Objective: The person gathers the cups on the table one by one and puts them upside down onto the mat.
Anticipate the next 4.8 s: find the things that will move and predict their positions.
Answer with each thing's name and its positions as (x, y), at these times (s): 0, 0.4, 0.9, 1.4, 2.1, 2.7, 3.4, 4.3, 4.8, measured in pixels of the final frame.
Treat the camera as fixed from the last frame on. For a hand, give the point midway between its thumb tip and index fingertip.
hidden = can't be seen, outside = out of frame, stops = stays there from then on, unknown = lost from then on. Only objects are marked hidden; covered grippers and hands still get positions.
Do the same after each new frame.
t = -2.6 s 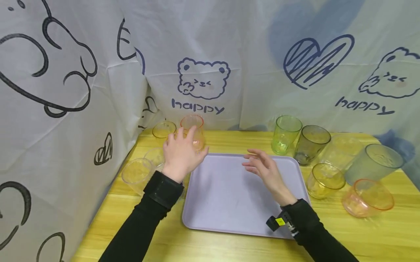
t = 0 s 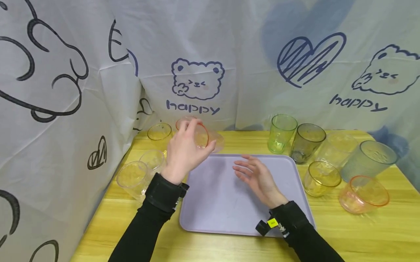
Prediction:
pink transparent cup: (203, 140) (224, 139) (240, 145) (254, 156) (260, 159) (251, 158) (215, 155) (199, 156) (201, 155)
left hand: (207, 132) (218, 137) (230, 148) (246, 161) (248, 165) (229, 150) (195, 138) (187, 139) (201, 141)
right hand: (242, 155) (247, 153) (251, 149) (259, 147) (260, 147) (252, 145) (212, 144) (195, 149) (205, 158)

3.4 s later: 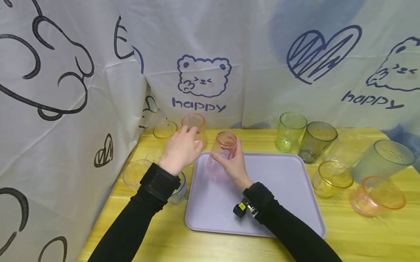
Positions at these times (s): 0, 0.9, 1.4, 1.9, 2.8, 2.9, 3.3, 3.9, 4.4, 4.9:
pink transparent cup: (222, 154) (204, 154) (206, 154) (207, 153) stops
left hand: (200, 136) (192, 137) (207, 139) (207, 141) (201, 135) (197, 134) (175, 136) (147, 152) (139, 164) (144, 170)
right hand: (218, 143) (201, 147) (210, 157) (211, 157) (225, 150) (226, 148) (225, 145) (207, 153) (201, 159) (198, 164)

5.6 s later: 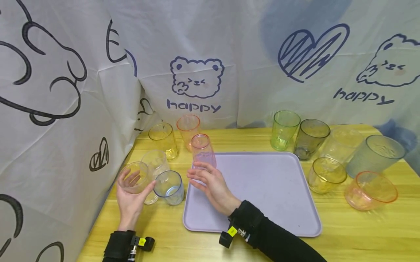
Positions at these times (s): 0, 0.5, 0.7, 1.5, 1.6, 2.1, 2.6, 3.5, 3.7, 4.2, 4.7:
tall clear cup: (138, 182) (128, 171) (130, 161) (189, 150) (195, 149) (214, 150) (224, 155) (240, 155) (243, 156) (246, 164) (250, 169)
left hand: (145, 173) (136, 162) (137, 154) (194, 143) (201, 142) (218, 146) (226, 148) (229, 146) (227, 145) (236, 160) (240, 166)
right hand: (194, 166) (201, 163) (205, 162) (230, 158) (234, 158) (243, 155) (238, 162) (239, 164) (242, 165) (250, 167) (253, 169)

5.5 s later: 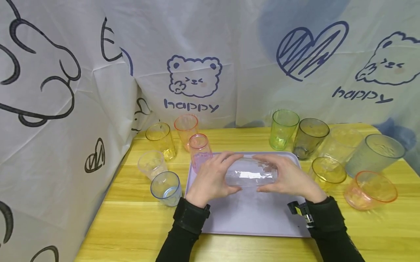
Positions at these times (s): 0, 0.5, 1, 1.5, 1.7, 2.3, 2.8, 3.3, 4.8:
tall clear cup: (251, 172) (253, 165) (257, 159) (259, 160) (259, 161) (252, 159) (238, 156) (231, 155) (226, 153)
left hand: (239, 170) (240, 166) (244, 164) (249, 167) (249, 170) (239, 163) (209, 141) (204, 142) (205, 144)
right hand: (252, 171) (259, 153) (267, 143) (265, 144) (264, 145) (252, 145) (234, 141) (223, 142) (224, 153)

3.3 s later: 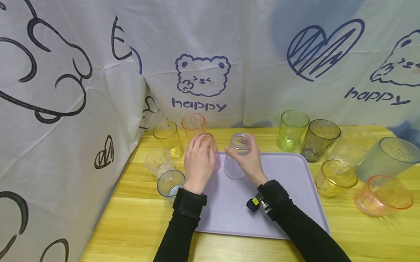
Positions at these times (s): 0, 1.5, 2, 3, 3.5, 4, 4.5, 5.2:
tall yellow transparent cup: (168, 140) (168, 140) (168, 140) (168, 140) (168, 140) (168, 140) (167, 135) (166, 127)
left hand: (211, 141) (212, 143) (212, 143) (188, 135) (171, 124) (174, 126) unknown
right hand: (230, 141) (231, 153) (231, 153) (232, 138) (207, 148) (200, 155) (201, 157) (214, 152)

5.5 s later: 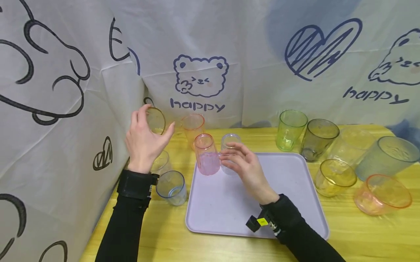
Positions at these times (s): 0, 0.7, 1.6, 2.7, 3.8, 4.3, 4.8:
tall yellow transparent cup: (162, 123) (201, 130) (247, 147) (263, 153) (270, 154) (261, 154) (258, 153)
left hand: (164, 115) (193, 125) (231, 143) (246, 158) (227, 147) stops
right hand: (226, 149) (251, 143) (260, 137) (268, 136) (264, 140) (252, 141) (248, 142)

